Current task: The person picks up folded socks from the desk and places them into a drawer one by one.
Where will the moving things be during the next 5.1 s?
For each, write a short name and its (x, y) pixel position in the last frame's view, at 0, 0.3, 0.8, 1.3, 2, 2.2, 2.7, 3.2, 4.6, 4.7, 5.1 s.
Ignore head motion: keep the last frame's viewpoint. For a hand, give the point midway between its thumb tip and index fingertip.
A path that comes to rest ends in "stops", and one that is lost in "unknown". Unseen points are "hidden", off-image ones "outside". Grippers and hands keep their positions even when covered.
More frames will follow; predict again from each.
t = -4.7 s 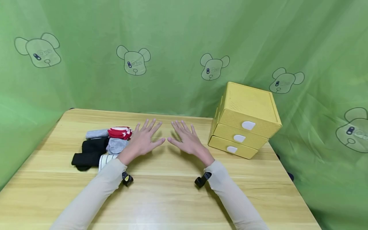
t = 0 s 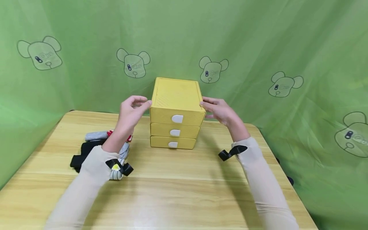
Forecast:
yellow drawer with white handle: (178, 118) (178, 118) (178, 118) (178, 118) (178, 118) (178, 121) (178, 127) (179, 132) stops
left hand: (160, 103) (175, 118) (184, 121) (186, 120) (186, 119) (187, 122) (188, 135) (188, 145) (127, 162) (128, 163) (127, 168)

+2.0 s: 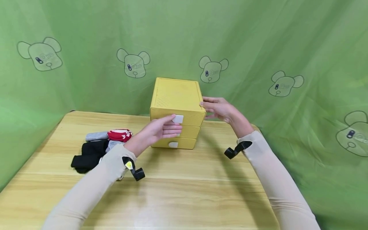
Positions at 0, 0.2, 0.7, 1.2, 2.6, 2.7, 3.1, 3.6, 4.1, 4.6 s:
yellow drawer with white handle: (178, 118) (178, 121) (179, 127) (179, 132) stops
folded white striped socks: (114, 170) (114, 170) (114, 170) (114, 170) (114, 170) (112, 169) (111, 171) (111, 170) (110, 146) (148, 104)
left hand: (186, 119) (187, 122) (188, 135) (188, 145) (128, 162) (128, 163) (128, 168) (128, 166) (129, 143) (163, 104)

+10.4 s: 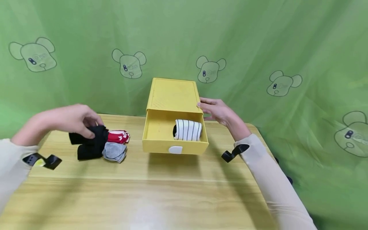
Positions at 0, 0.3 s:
folded black socks: (89, 135) (108, 120)
left hand: (110, 134) (126, 120)

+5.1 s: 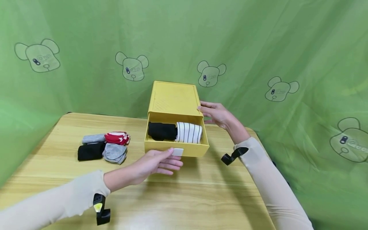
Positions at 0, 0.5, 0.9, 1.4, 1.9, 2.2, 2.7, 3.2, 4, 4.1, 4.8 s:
yellow drawer with white handle: (177, 137) (176, 133) (176, 129) (176, 125) (175, 122) stops
yellow drawer with white handle: hidden hidden hidden (174, 136) (174, 136) (174, 136) (174, 136) (174, 136) (173, 135) (173, 135) (173, 144)
left hand: (187, 153) (186, 144) (186, 136) (185, 129) (185, 126) (185, 125) (185, 125) (179, 139) (182, 137) (182, 137) (181, 153)

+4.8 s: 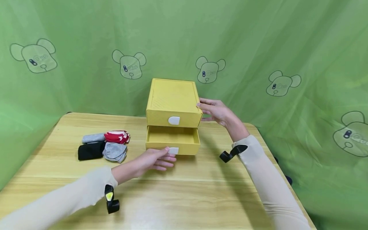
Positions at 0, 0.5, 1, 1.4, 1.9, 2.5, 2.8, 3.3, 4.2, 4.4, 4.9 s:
folded black socks: (91, 151) (91, 151) (91, 151) (91, 151) (91, 151) (91, 150) (91, 151) (90, 154) (87, 156) (92, 149) (117, 131)
left hand: (181, 151) (181, 162) (178, 175) (156, 167) (119, 138) (106, 147) (106, 148) (105, 151) (103, 153) (108, 147) (133, 130)

